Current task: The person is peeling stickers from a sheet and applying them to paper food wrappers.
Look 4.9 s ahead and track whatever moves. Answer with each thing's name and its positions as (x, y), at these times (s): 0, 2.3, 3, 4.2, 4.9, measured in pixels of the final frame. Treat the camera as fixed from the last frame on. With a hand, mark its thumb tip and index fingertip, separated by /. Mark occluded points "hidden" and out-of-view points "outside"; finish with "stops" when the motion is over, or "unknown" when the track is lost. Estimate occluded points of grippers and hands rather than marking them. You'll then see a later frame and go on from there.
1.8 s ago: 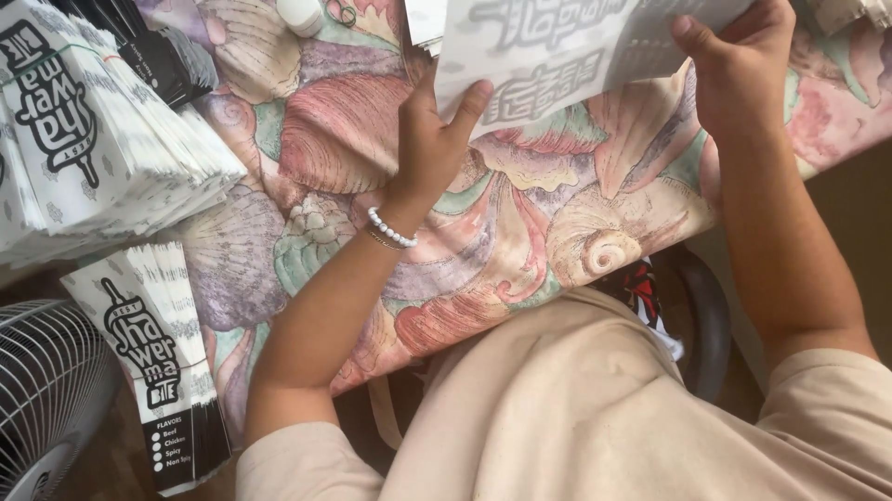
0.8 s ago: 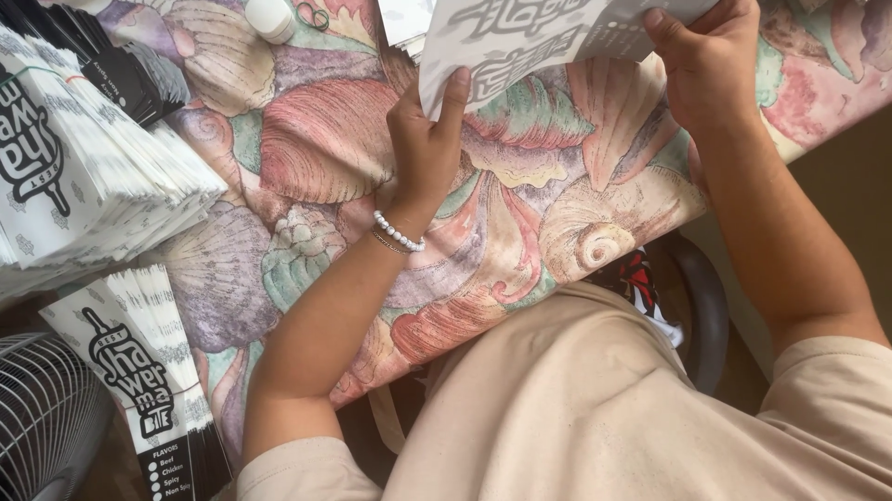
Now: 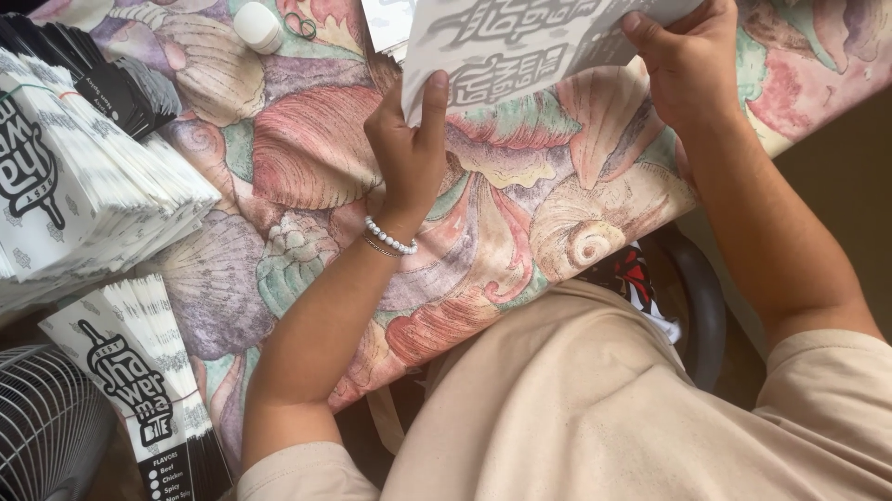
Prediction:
printed shawarma paper wrapper: (523, 42) (566, 159) (531, 152) (541, 157) (552, 146)
left hand: (441, 84)/(447, 71) (414, 149)/(338, 55) (427, 86)/(426, 95) (399, 105)/(385, 117) (448, 129)/(466, 87)
right hand: (620, 17)/outside (562, 43)/(557, 42) (513, 59)/(502, 74) (526, 74)/(471, 85) (605, 36)/(562, 42)

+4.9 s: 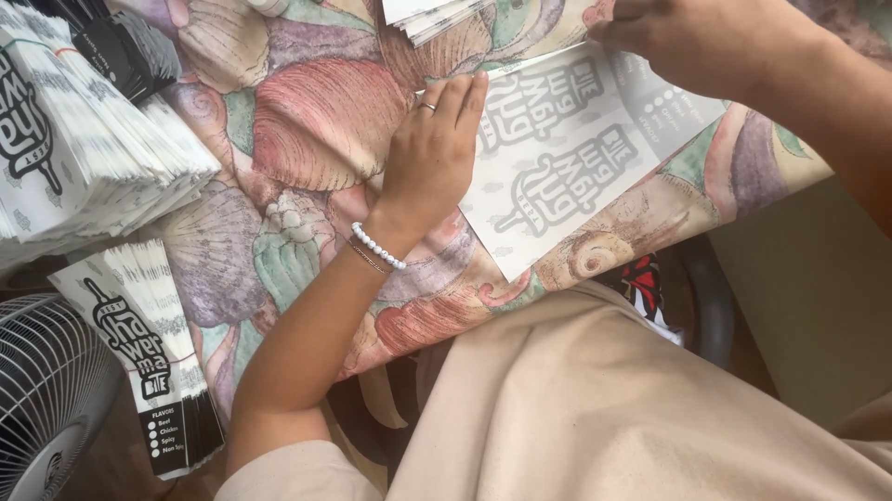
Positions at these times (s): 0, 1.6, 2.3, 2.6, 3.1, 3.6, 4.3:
left hand: (459, 118)/(482, 74) (490, 106)/(534, 45) (501, 101)/(515, 67) (510, 108)/(518, 61) (478, 101)/(509, 65) (472, 86)/(502, 65) (554, 99)/(529, 46)

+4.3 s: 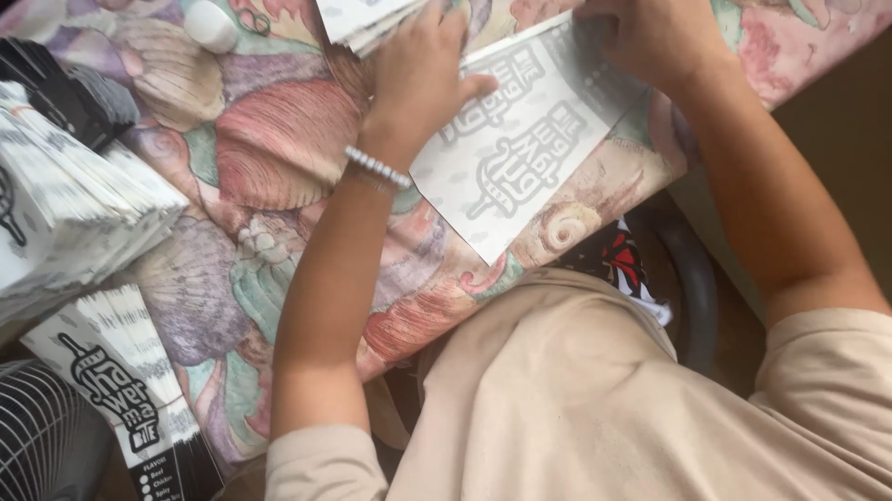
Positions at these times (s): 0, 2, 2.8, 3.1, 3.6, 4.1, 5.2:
printed shawarma paper wrapper: (519, 128) (508, 106) (537, 104) (530, 108) (523, 110) (525, 111) (531, 115)
left hand: (495, 92)/(464, 49) (389, 102)/(396, 100) (430, 177)/(433, 169) (428, 177)/(430, 171) (421, 178)/(433, 174) (420, 176)/(431, 166) (418, 178)/(440, 167)

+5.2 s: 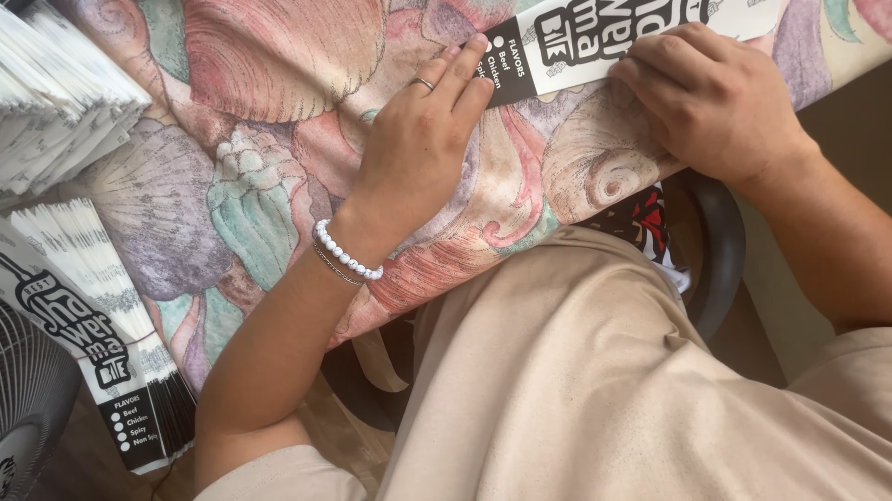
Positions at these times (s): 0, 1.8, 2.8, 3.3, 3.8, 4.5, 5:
printed shawarma paper wrapper: (613, 31) (607, 35) (611, 28) (623, 27) (607, 39) (617, 25) (617, 12)
left hand: (456, 102)/(485, 91) (458, 126)/(540, 79) (459, 94)/(514, 86) (496, 91)/(523, 73) (487, 94)/(522, 71) (490, 113)/(577, 66) (532, 34)/(511, 4)
right hand: (642, 64)/(619, 63) outside/(746, 8) (710, 47)/(691, 46) (693, 57)/(681, 44) outside (682, 72)/(663, 47) (746, 52)/(711, 52)

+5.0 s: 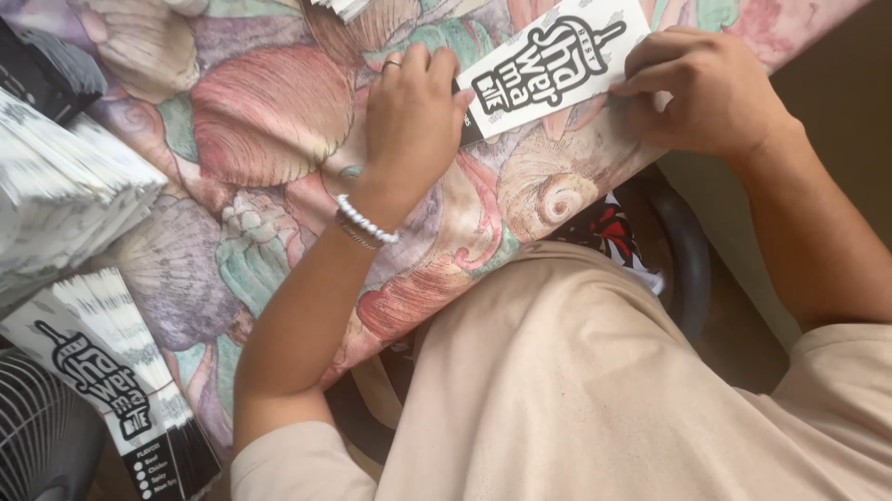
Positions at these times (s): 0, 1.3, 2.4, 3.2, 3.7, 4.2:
printed shawarma paper wrapper: (546, 70) outside outside hidden hidden hidden
left hand: (470, 98)/(450, 79) outside outside outside outside outside
right hand: (644, 91)/(616, 95) outside outside outside outside outside

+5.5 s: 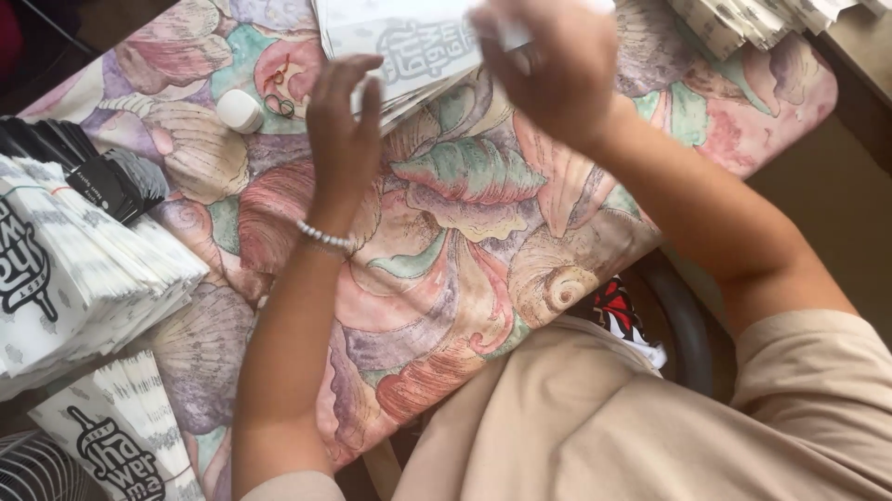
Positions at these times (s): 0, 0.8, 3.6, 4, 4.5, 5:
printed shawarma paper wrapper: (439, 39) (497, 122) (502, 212) (509, 237) (506, 237) (501, 238)
left hand: (380, 78)/(384, 62) (417, 154)/(414, 140) (439, 262)/(442, 233) (411, 174)/(411, 167) (405, 180)/(407, 172) (395, 177)/(405, 167)
right hand: (490, 12)/(493, 8) (587, 88)/(619, 47) (563, 112)/(553, 138) (475, 149)/(473, 161) stops

